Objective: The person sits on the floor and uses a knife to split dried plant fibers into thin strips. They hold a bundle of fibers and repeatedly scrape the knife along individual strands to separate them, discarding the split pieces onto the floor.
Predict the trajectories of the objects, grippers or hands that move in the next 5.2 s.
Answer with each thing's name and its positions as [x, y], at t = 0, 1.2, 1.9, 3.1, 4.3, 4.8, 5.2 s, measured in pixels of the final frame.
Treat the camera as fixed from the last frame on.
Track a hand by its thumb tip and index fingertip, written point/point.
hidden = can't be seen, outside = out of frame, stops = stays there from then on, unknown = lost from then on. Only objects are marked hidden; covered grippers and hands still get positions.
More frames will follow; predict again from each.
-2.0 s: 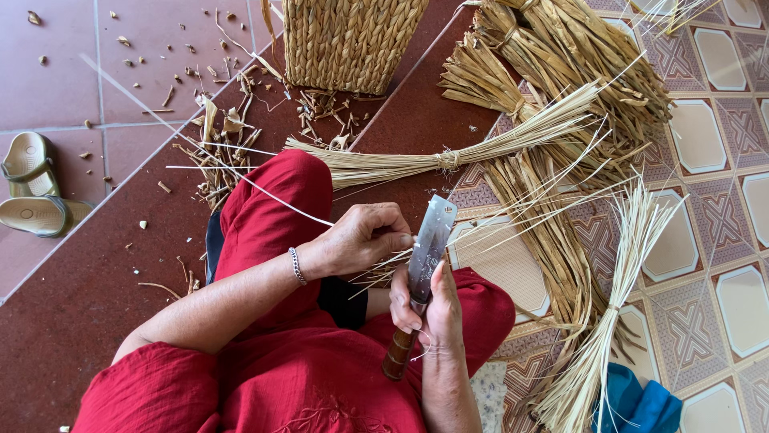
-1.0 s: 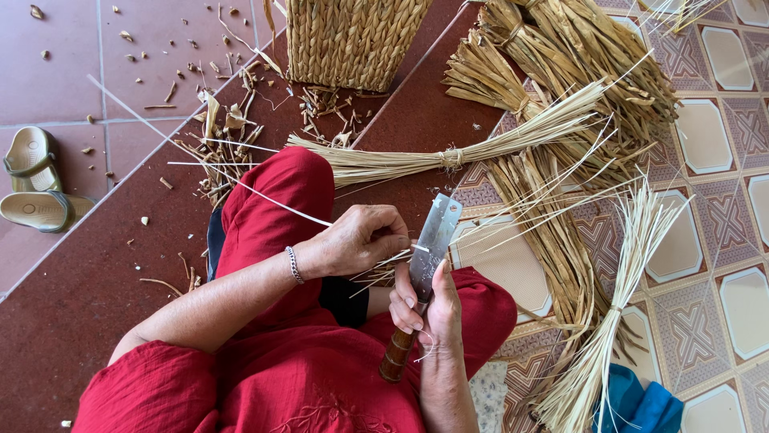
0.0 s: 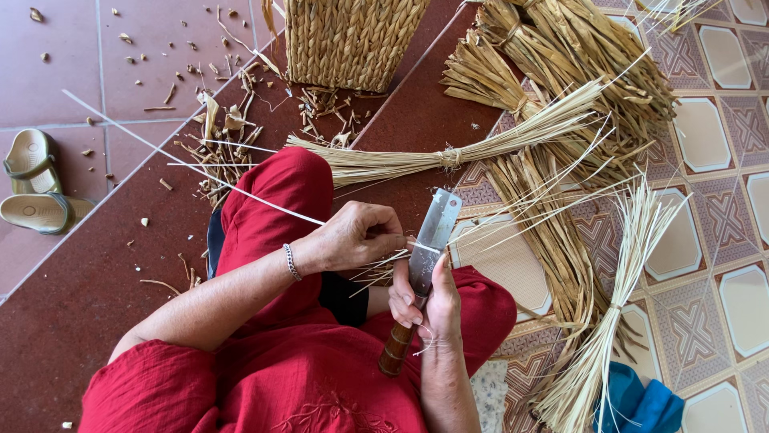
wooden-handled knife: [419, 279] [423, 280] [422, 275] [421, 274] hidden [557, 326] [548, 270]
long thin pale fiber strip: [264, 201] [252, 210] [254, 211] [258, 208] [312, 295] [393, 305] [377, 263]
left hand: [400, 244]/[393, 242] [405, 245]/[397, 243] [401, 243]/[400, 238] [403, 244]/[392, 243] [353, 427]/[336, 407] [393, 322]/[393, 277] [373, 266]/[366, 263]
right hand: [452, 257]/[403, 244] [451, 256]/[406, 239] [450, 252]/[411, 244] [448, 253]/[409, 236] [532, 409]/[467, 385] [590, 330]/[531, 306] [581, 269]/[537, 247]

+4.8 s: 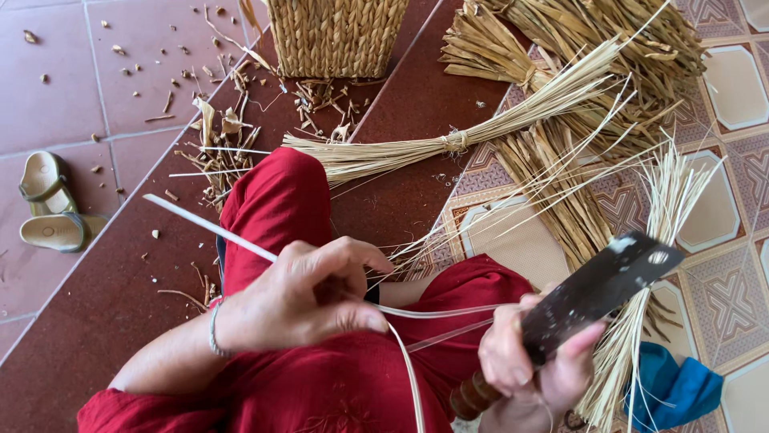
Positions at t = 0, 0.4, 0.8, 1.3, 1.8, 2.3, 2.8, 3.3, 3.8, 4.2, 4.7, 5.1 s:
wooden-handled knife: [562, 322] [556, 254] [465, 298] [416, 281] [440, 255] [469, 237] [439, 238] [448, 226] [518, 184] [484, 202] [482, 213] [473, 186]
long thin pale fiber strip: [379, 310] [366, 263] [380, 258] [392, 257] [375, 232] [386, 198] [423, 196] [478, 207] [460, 201] [444, 215] [456, 172] [446, 149]
left hand: [377, 331]/[377, 281] [361, 267]/[354, 264] [374, 262]/[365, 256] [382, 264]/[362, 250] [370, 235]/[346, 230] [378, 197]/[354, 193] [413, 194]/[389, 182] [412, 182]/[399, 157] [403, 145]/[414, 150] [431, 204]/[438, 199] [421, 174]/[419, 169] [408, 153]/[405, 149]
right hand: [601, 325]/[532, 302] [593, 251]/[542, 231] [489, 299]/[440, 251] [436, 273]/[403, 263] [465, 235]/[425, 220] [497, 220]/[456, 192] [461, 218]/[431, 192] [472, 211]/[440, 187] [521, 166]/[545, 140] [485, 183]/[498, 164] [492, 188]/[496, 176] [479, 162]/[484, 154]

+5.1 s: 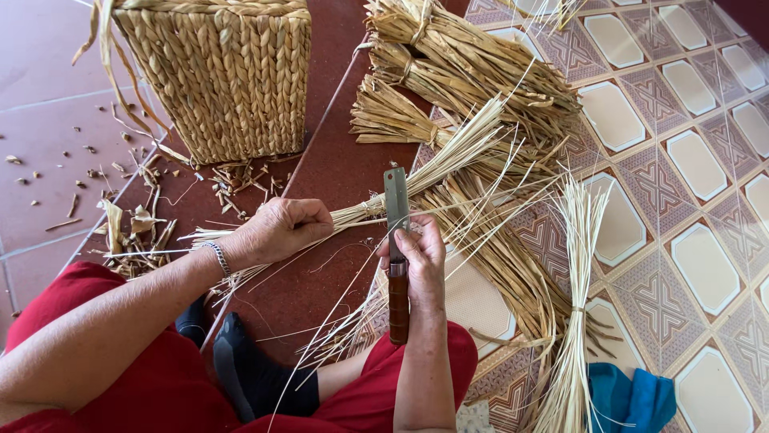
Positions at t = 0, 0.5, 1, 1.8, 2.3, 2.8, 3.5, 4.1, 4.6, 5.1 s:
wooden-handled knife: [398, 253] [401, 248] [390, 255] [384, 260] [391, 259] [410, 259] [430, 262] [416, 257] [380, 266] [414, 270]
long thin pale fiber strip: [364, 223] [367, 225] [357, 234] [348, 237] [349, 238] [351, 234] [337, 235] [310, 165] [342, 187] [361, 257]
left hand: [327, 233]/[324, 229] [322, 236]/[317, 238] [302, 240]/[302, 244] [309, 245]/[306, 243] [297, 248]/[292, 245] [267, 243]/[264, 240] [223, 243]/[217, 240] [233, 205]/[235, 203] [287, 219]/[289, 220] [309, 224]/[310, 223]
right hand: [399, 229]/[402, 219] [405, 225]/[407, 221] [392, 231]/[394, 230] [385, 239]/[388, 231] [394, 237]/[398, 231] [412, 238]/[416, 231] [435, 242]/[439, 237] [421, 233]/[423, 216] [380, 243]/[375, 213] [418, 249]/[417, 229]

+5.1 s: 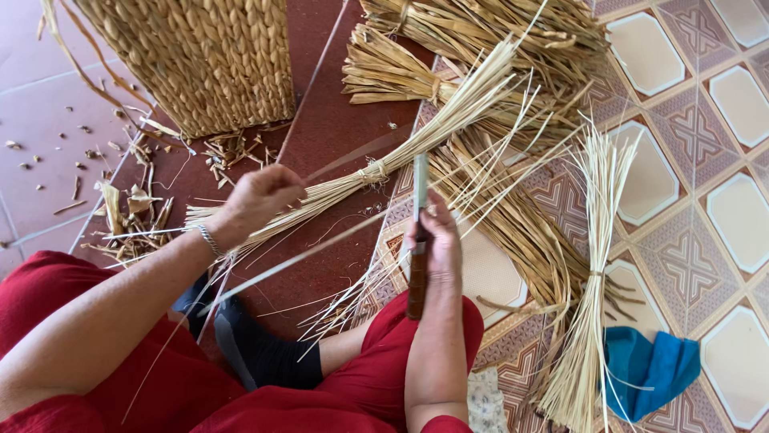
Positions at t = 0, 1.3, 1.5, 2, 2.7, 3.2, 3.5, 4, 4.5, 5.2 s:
wooden-handled knife: [418, 236] [462, 222] [459, 217] [460, 211] [452, 209] [440, 209] [429, 218] [392, 213] [376, 211] [390, 216]
long thin pale fiber strip: [361, 224] [469, 193] [473, 183] [464, 185] [460, 180] [454, 178] [451, 184] [416, 160] [392, 161] [409, 172]
left hand: [299, 191]/[302, 190] [74, 74]/[74, 82] [122, 118]/[130, 117] [194, 181]/[189, 179] [87, 184]/[87, 181] outside outside [342, 187]/[353, 181] [339, 186]/[342, 177] [307, 203]/[307, 202]
right hand: [422, 212]/[421, 190] [466, 196]/[468, 182] [463, 192]/[464, 176] [463, 186]/[464, 169] [454, 182]/[455, 167] [443, 184]/[445, 167] [440, 191]/[431, 173] [395, 196]/[394, 146] [374, 194]/[376, 165] [390, 199]/[391, 177]

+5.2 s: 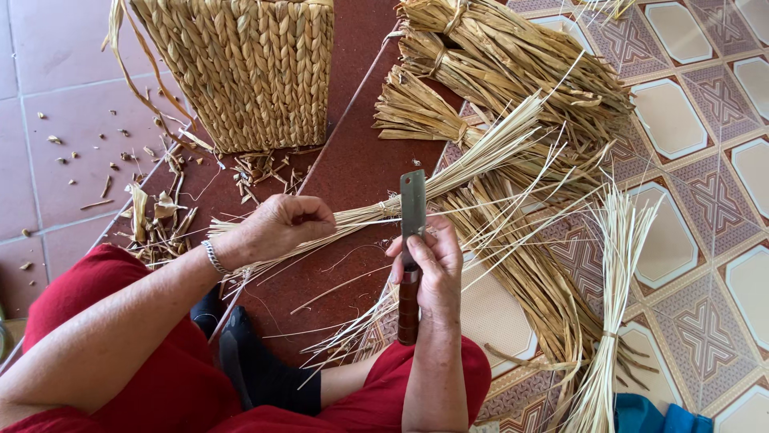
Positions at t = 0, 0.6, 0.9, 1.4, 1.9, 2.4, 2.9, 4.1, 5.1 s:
wooden-handled knife: [411, 255] [390, 257] [428, 251] [392, 254] [450, 251] [449, 252] [441, 247] [430, 254] [370, 268]
long thin pale fiber strip: [433, 214] [421, 217] [415, 216] [417, 215] [415, 213] [395, 214] [320, 185] [391, 217] [382, 230]
left hand: [331, 234]/[331, 232] [329, 229]/[329, 222] [315, 229]/[316, 225] [326, 232]/[329, 227] [295, 223]/[300, 221] [290, 225]/[298, 211] [243, 191]/[250, 181] [346, 236]/[352, 212] [326, 245]/[325, 253]
right hand: [413, 238]/[416, 217] [392, 240]/[394, 221] [433, 235]/[439, 217] [395, 241]/[399, 221] [457, 237]/[465, 219] [458, 238]/[468, 216] [453, 229]/[459, 205] [438, 237]/[443, 211] [366, 246]/[362, 234]

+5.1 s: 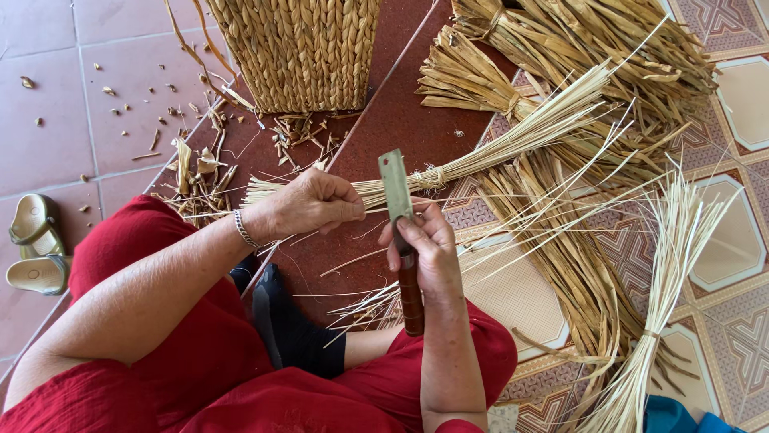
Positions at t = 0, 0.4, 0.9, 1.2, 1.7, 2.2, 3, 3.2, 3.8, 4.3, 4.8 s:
wooden-handled knife: [404, 241] [431, 237] [473, 238] [469, 234] [416, 242] [421, 247] [450, 240] [454, 238] [416, 240] [452, 240] [469, 238]
long thin pale fiber strip: [421, 202] [413, 206] [449, 205] [447, 200] [444, 207] [441, 210] [426, 210] [426, 208] [439, 209] [431, 213] [424, 204]
left hand: [361, 212]/[358, 221] [345, 212]/[346, 220] [319, 210]/[322, 219] [331, 207]/[339, 218] [356, 221]/[368, 219] [339, 222]/[345, 217] [306, 216]/[316, 217] [299, 213]/[309, 214] [351, 218]/[351, 215] [322, 211]/[322, 212] [286, 194]/[288, 194]
right hand: [402, 217]/[399, 204] [435, 215]/[434, 208] [485, 217]/[486, 212] [480, 217]/[481, 208] [421, 222]/[418, 195] [423, 223]/[420, 213] [454, 219]/[455, 213] [458, 214]/[458, 213] [419, 221]/[416, 216] [461, 220]/[461, 218] [478, 216]/[478, 214]

